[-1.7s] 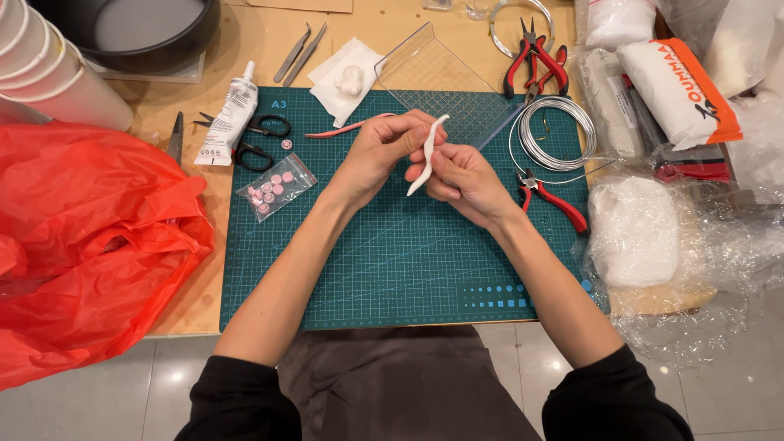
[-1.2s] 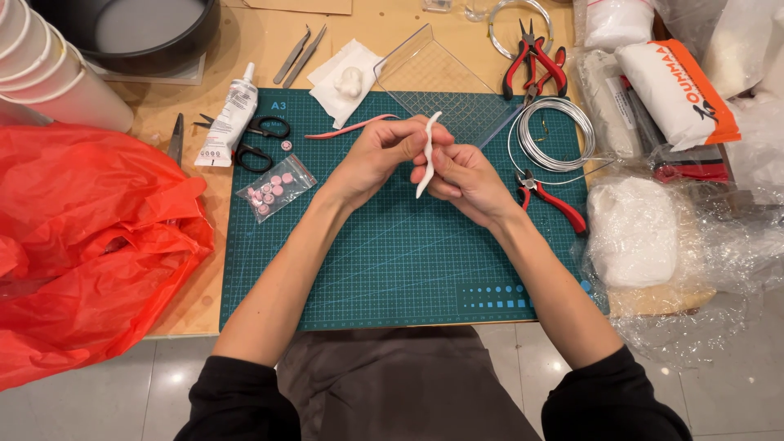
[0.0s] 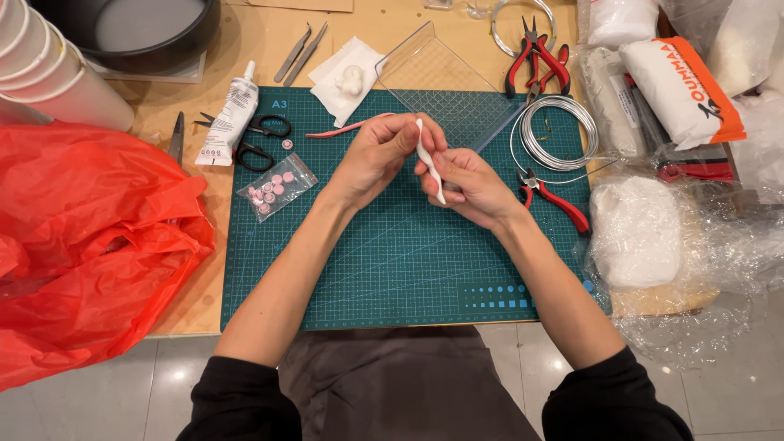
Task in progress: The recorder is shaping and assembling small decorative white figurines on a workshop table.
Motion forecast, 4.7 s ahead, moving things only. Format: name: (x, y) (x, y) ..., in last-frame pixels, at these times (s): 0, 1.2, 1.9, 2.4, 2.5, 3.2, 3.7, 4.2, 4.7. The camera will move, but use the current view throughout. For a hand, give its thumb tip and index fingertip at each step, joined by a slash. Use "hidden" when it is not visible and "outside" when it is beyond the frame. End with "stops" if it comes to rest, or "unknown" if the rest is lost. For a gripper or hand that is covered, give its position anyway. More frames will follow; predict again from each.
left hand: (414, 126)/(428, 152) (415, 125)/(430, 125) (418, 119)/(435, 114) (410, 110)/(429, 111) (415, 118)/(429, 129) (416, 133)/(418, 157) (413, 108)/(434, 131) (429, 135)/(432, 141) (436, 136)/(436, 139)
right hand: (438, 155)/(420, 174) (439, 164)/(421, 179) (428, 162)/(415, 168) (427, 158)/(417, 157) (428, 155)/(417, 149) (427, 161)/(413, 171) (435, 150)/(418, 155) (435, 158)/(419, 166) (439, 152)/(423, 161)

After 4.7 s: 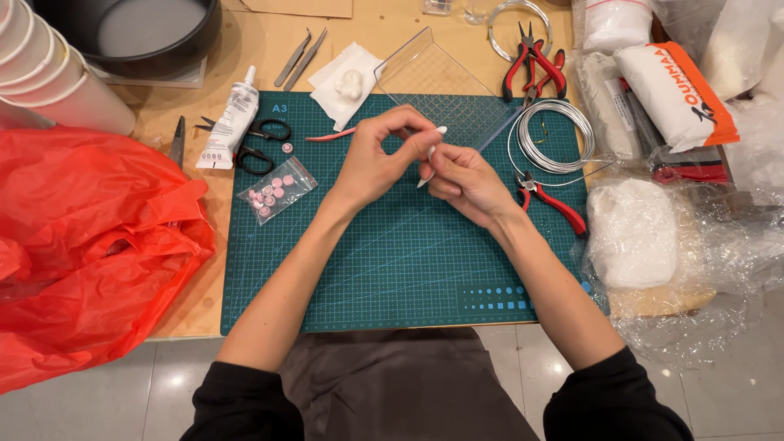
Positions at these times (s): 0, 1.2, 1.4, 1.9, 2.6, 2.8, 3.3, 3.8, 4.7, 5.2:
white clay strip: (431, 153) (421, 146) (421, 146) (429, 155) (437, 139) (428, 138) (424, 129) (423, 130) (419, 132) (421, 138)
left hand: (435, 138)/(436, 141) (412, 109)/(421, 114) (411, 109)/(421, 117) (423, 119)/(433, 130) (436, 134)/(447, 144) (430, 131)/(441, 135) (430, 133)/(429, 136) (423, 126)/(436, 128) (408, 125)/(430, 127) (410, 126)/(428, 126)
right hand: (438, 154)/(422, 163) (427, 156)/(414, 169) (426, 158)/(414, 170) (439, 163)/(424, 176) (448, 158)/(436, 171) (441, 147)/(417, 159) (429, 151)/(419, 142) (430, 149)/(414, 145) (427, 157)/(411, 163) (433, 160)/(414, 173)

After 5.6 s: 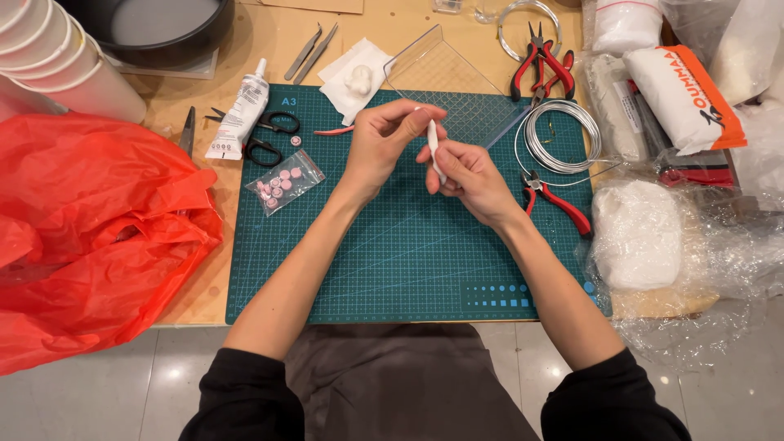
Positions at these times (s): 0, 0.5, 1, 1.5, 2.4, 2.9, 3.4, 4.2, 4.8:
white clay strip: (432, 142) (432, 145) (426, 144) (430, 139) (440, 124) (460, 131) (460, 136) (463, 143) (467, 140)
left hand: (426, 115)/(441, 114) (425, 112)/(431, 112) (414, 106)/(424, 112) (419, 116)/(430, 126) (442, 132)/(449, 128) (455, 148)/(454, 137) (459, 149)/(463, 146) (457, 156)/(467, 157) (458, 157)/(465, 146)
right hand: (440, 151)/(421, 161) (444, 146)/(418, 163) (440, 150)/(423, 162) (438, 153)/(419, 151) (440, 147)/(434, 137) (464, 134)/(455, 128) (472, 130)/(467, 111) (478, 130)/(469, 129) (478, 130)/(465, 127)

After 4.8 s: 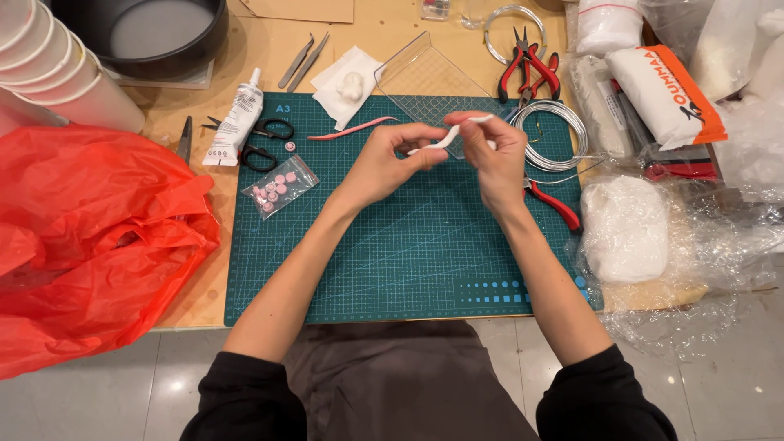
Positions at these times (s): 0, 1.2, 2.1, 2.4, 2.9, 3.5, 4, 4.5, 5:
left hand: (442, 152)/(450, 141) (444, 156)/(451, 137) (436, 138)/(430, 124) (429, 130)/(435, 123) (432, 142)/(434, 131) (423, 130)/(428, 132) (428, 139)/(428, 129) (418, 124)/(429, 121) (421, 126)/(430, 137)

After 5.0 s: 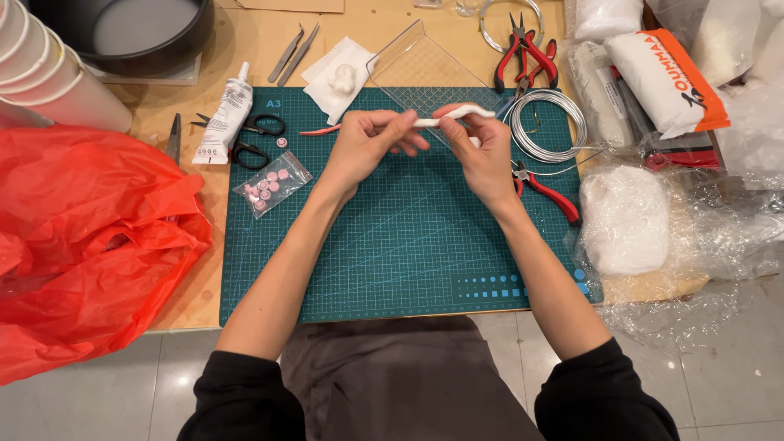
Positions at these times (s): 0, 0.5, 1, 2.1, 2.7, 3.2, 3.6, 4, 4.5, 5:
left hand: (413, 119)/(423, 130) (417, 119)/(426, 130) (421, 131)/(424, 124) (423, 137)/(421, 107) (426, 140)/(419, 132) (426, 138)/(420, 134) (433, 145)/(425, 140) (435, 146)/(427, 140) (438, 144)/(430, 131) (433, 141)/(434, 139)
right hand: (442, 121)/(437, 119) (445, 119)/(436, 117) (447, 117)/(438, 116) (451, 113)/(439, 117) (439, 124)/(430, 114) (430, 135)/(425, 125) (448, 122)/(436, 121) (454, 115)/(431, 123) (444, 117)/(426, 116) (441, 121)/(428, 123)

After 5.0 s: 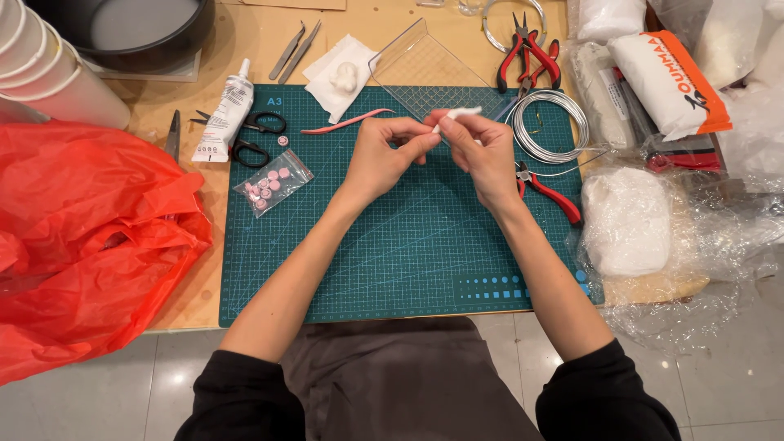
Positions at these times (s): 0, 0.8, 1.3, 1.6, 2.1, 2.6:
white clay strip: (448, 119) (449, 130) (444, 126) (442, 127) (436, 142) (395, 131)
left hand: (436, 141)/(437, 138) (433, 146)/(442, 156) (429, 137)/(441, 147) (432, 139)/(442, 146) (436, 145)/(443, 140) (393, 112)/(397, 111)
right hand: (444, 121)/(430, 123) (452, 123)/(437, 126) (449, 124)/(444, 98) (462, 116)/(450, 113) (456, 120)/(450, 109) (446, 97)/(427, 85)

